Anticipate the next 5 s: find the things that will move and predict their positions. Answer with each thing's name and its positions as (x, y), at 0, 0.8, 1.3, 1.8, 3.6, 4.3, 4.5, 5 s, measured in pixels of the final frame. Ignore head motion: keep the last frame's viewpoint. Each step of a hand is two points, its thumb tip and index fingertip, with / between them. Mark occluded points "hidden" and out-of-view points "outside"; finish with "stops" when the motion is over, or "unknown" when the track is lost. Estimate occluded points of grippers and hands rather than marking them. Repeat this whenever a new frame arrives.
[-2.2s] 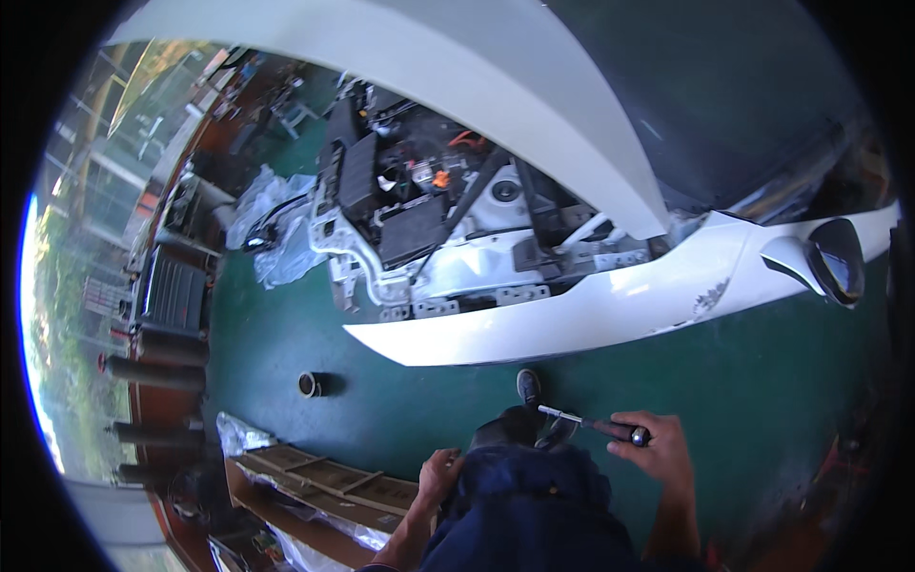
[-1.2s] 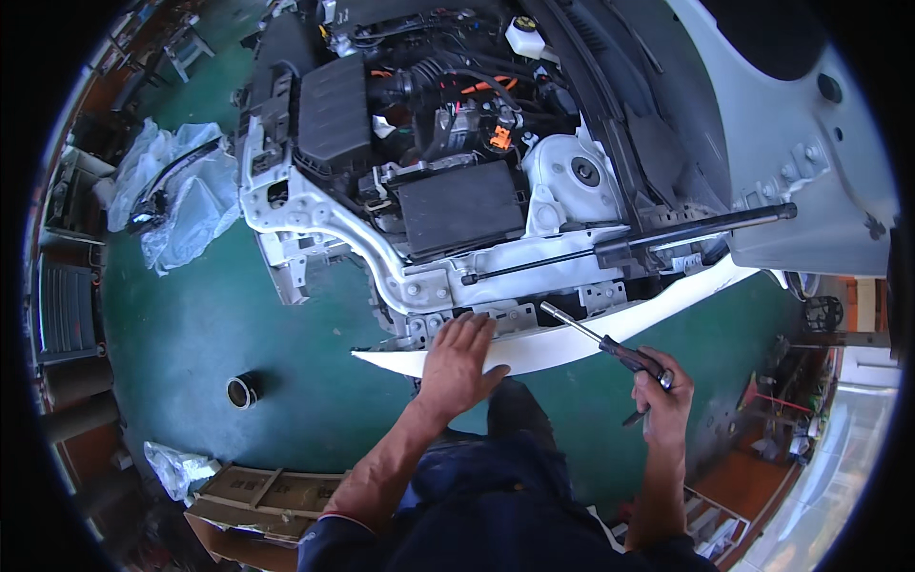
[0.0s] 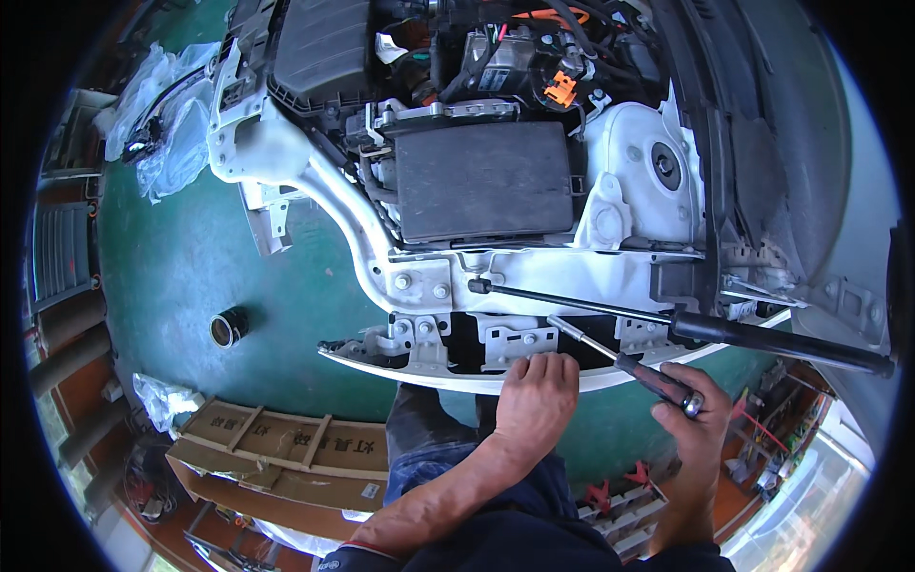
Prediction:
ratchet wrench with socket driver extension: (633, 368) (628, 360) (624, 363) (620, 363) (582, 389) (584, 378) (575, 392) (583, 389)
left hand: (558, 382)/(558, 371) (547, 394)/(548, 364) (545, 394)/(548, 361) (481, 345)/(459, 344) (502, 334)/(480, 339) (511, 331)/(485, 329) stops
right hand: (655, 408)/(670, 367) (643, 405)/(665, 361) (636, 408)/(659, 364) (634, 409)/(657, 365) (592, 432)/(587, 385) (575, 421)/(587, 392) (568, 432)/(587, 382) (584, 429)/(595, 377)

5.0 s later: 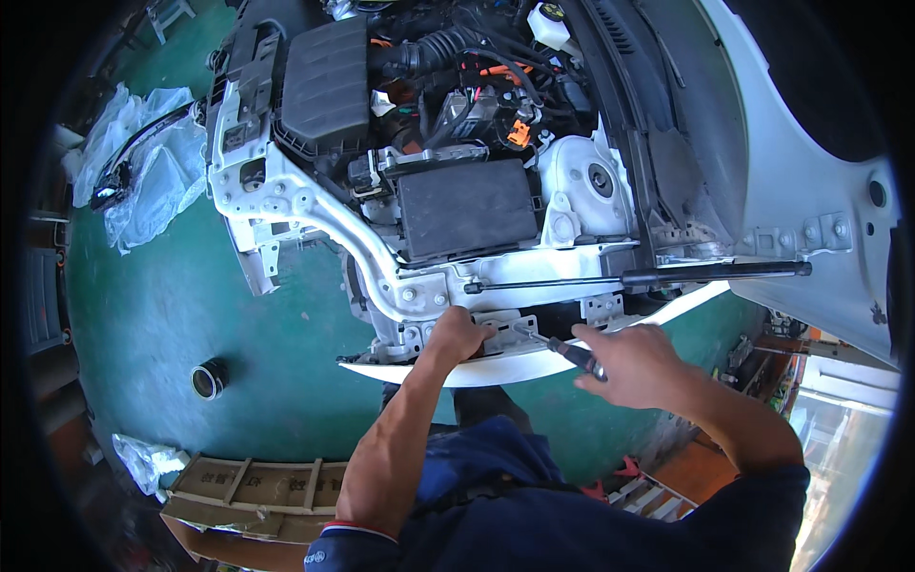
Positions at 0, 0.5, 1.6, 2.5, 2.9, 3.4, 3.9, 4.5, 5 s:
left hand: (490, 333)/(470, 337) (492, 334)/(472, 340) (492, 335)/(469, 343) (491, 335)/(471, 347) (542, 357)/(514, 323) (623, 353)/(608, 360) (623, 360)/(601, 371) (619, 368)/(598, 331) (454, 355)/(446, 343)
right hand: (576, 380)/(574, 340) (567, 386)/(574, 355) (582, 397)/(577, 355) (552, 389)/(558, 339) (582, 398)/(576, 346) (620, 406)/(631, 386) (608, 425)/(614, 416) (594, 409)/(593, 361) (593, 381)/(596, 347)

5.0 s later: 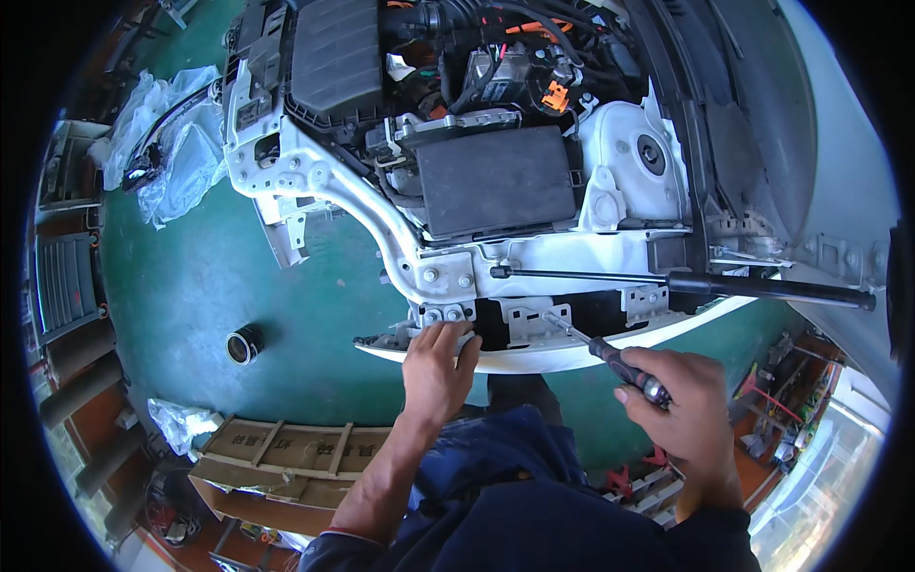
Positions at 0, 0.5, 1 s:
ratchet wrench with socket driver extension: (612, 356) (621, 381) (611, 369)
left hand: (476, 343)/(469, 329) (509, 330)/(488, 332) (510, 331)/(488, 328)
right hand: (621, 394)/(629, 358) (631, 420)/(648, 387) (625, 408)/(640, 371)

